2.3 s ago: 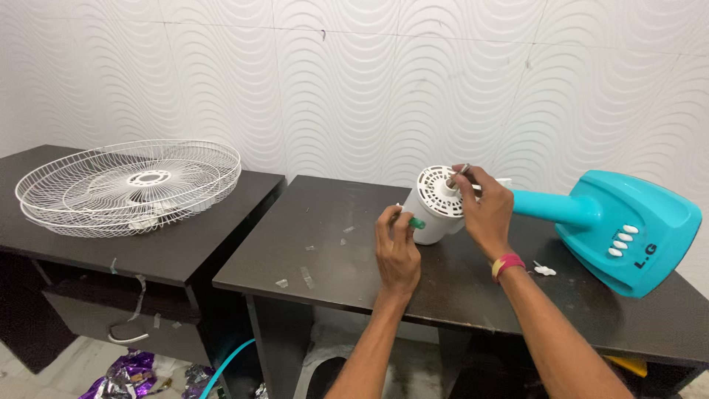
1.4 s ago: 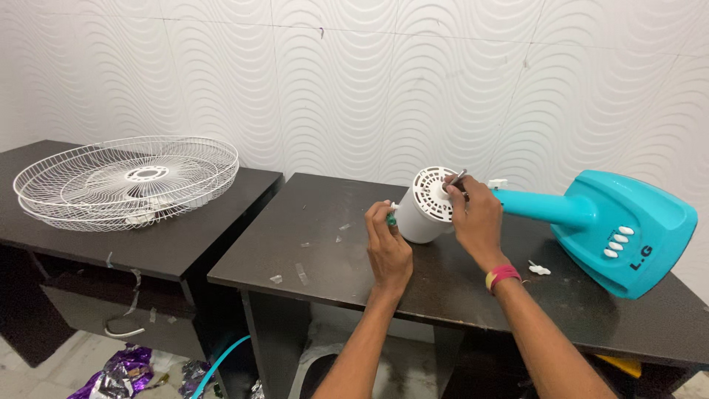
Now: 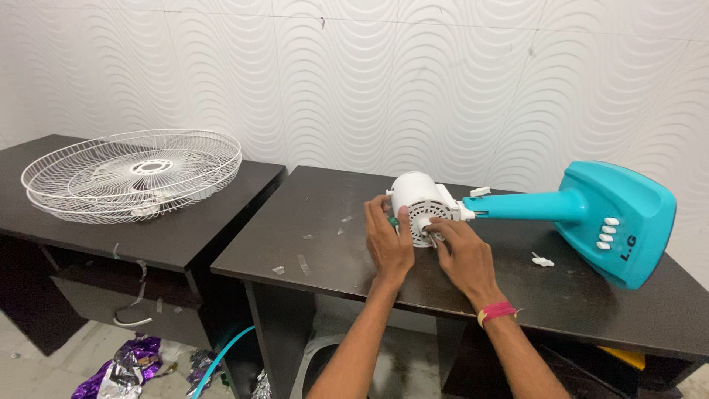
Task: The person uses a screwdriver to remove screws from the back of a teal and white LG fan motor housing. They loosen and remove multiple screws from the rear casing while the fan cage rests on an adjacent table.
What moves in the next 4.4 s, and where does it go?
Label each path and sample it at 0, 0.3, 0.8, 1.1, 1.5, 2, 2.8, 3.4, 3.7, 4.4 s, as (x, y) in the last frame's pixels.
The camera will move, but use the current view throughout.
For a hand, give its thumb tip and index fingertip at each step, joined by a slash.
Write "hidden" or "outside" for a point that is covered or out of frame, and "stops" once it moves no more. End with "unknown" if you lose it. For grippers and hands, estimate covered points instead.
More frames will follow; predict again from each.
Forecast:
green-handled screwdriver: (393, 221) (429, 246) (441, 252) (474, 217) (475, 230) (489, 240) (500, 264) (477, 279) (483, 292) (495, 279)
left hand: (405, 206)/(389, 200) (453, 245)/(432, 212) (470, 271)/(447, 205) (430, 223)/(406, 192) (404, 200)/(386, 189) (392, 199)/(385, 194) (386, 203)/(390, 203) stops
right hand: (435, 240)/(431, 226) (443, 239)/(436, 223) (427, 250)/(441, 227) (475, 227)/(482, 217) (481, 234)/(483, 226) (486, 236)/(491, 235) (495, 260)/(497, 254) (478, 291)/(485, 282) (481, 300)/(489, 296) (494, 282)/(502, 277)

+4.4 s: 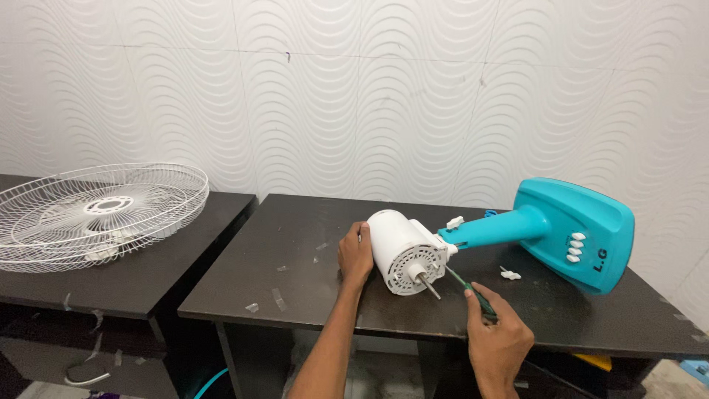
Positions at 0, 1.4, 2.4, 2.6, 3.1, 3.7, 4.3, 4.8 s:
teal and white fan body: (502, 228) (502, 226) (526, 222) (525, 222) (521, 225) (519, 225) (510, 226) (503, 222)
green-handled screwdriver: (472, 293) (491, 261) (481, 256) (478, 254) (474, 257) (480, 255) (470, 257) (471, 252)
left hand: (364, 225)/(366, 225) (391, 229)/(367, 245) (439, 259)/(420, 168) (434, 271)/(430, 188) (414, 267)/(407, 209) (429, 284)/(405, 213) (428, 266)/(392, 210) (401, 195)/(383, 208)
right hand: (471, 296)/(477, 290) (465, 261)/(472, 275) (448, 276)/(465, 262) (458, 280)/(459, 262) (453, 276)/(461, 264) (456, 266)/(464, 262) (440, 272)/(456, 262) (445, 265)/(454, 261)

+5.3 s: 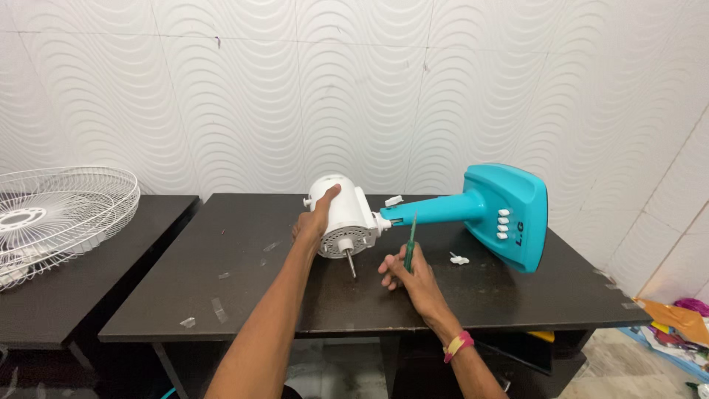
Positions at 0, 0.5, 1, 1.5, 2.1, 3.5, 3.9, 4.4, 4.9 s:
teal and white fan body: (441, 209) (444, 208) (447, 210) (400, 215) (363, 212) (341, 214) (340, 212) (335, 214) (335, 210)
green-handled screwdriver: (410, 246) (422, 248) (567, 236) (475, 249) (392, 277) (395, 235) (396, 236) (395, 237) (391, 233)
left hand: (338, 190)/(323, 221) (333, 204)/(328, 221) (374, 262)/(377, 228) (297, 256)/(325, 217) (362, 234)/(359, 208) (381, 259)/(357, 217) (382, 258)/(359, 218) (381, 248)/(369, 197) (377, 244)/(367, 198)
right hand: (390, 255)/(398, 260) (399, 255)/(407, 260) (504, 250)/(548, 246) (434, 241)/(462, 247) (358, 284)/(396, 253) (414, 250)/(401, 230) (418, 255)/(403, 228) (427, 244)/(430, 251) (395, 234)/(412, 249)

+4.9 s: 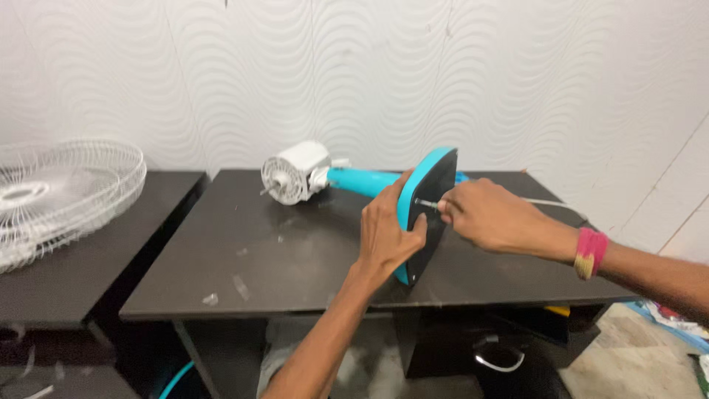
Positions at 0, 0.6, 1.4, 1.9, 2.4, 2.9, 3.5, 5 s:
teal and white fan body: (374, 183) (387, 186) (386, 188) (381, 185) (382, 190) (363, 197) (353, 191) (354, 197)
green-handled screwdriver: (435, 205) (455, 270) (439, 282) (430, 277) (440, 268) (488, 253) (480, 189) (460, 189)
left hand: (419, 217)/(408, 169) (439, 239)/(413, 198) (427, 242)/(415, 212) (423, 246)/(406, 222) (423, 252)/(409, 230) (363, 270)/(342, 194) (436, 209)/(435, 178) (435, 210)/(419, 179)
right hand: (440, 206)/(457, 221) (456, 275)/(459, 264) (444, 291)/(447, 282) (431, 275)/(438, 279) (439, 268)/(455, 285) (486, 259)/(481, 243) (483, 193)/(480, 182) (470, 202)/(472, 193)

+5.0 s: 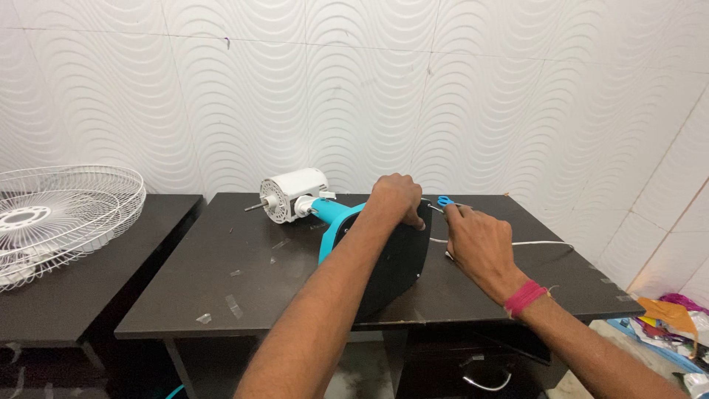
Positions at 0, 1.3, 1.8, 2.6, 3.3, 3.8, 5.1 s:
green-handled screwdriver: (443, 212) (439, 209) (439, 203) (433, 206) (437, 207) (426, 219) (457, 218)
left hand: (420, 232)/(406, 202) (417, 231)/(410, 201) (416, 231)/(404, 203) (415, 231)/(402, 204) (417, 232)/(404, 204) (415, 233)/(405, 203) (426, 218)/(405, 206)
right hand: (452, 225)/(453, 216) (447, 207)/(447, 220) (459, 215)/(445, 205) (445, 219)/(447, 208) (434, 207)/(440, 228) (424, 212)/(430, 230) (455, 221)/(455, 212)

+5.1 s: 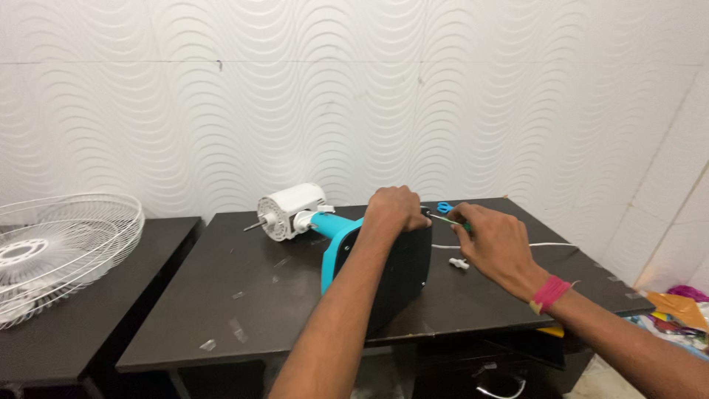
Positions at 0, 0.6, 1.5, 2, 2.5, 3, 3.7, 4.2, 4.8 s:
green-handled screwdriver: (458, 224) (444, 218) (450, 220) (452, 221) (469, 265) (455, 296) (457, 290) stops
left hand: (426, 226)/(405, 215) (428, 219)/(405, 214) (424, 221)/(402, 216) (418, 221)/(402, 222) (433, 215)/(400, 219) (433, 209)/(405, 214) (433, 209)/(404, 212) (433, 206)/(407, 209) (432, 263)/(433, 227)
right hand: (456, 227)/(455, 217) (448, 222)/(450, 215) (449, 224)/(450, 216) (448, 223)/(453, 217) (464, 273)/(468, 264) (449, 298)/(448, 290) (452, 287)/(451, 287) (451, 285)/(452, 283) (453, 287)/(461, 281)

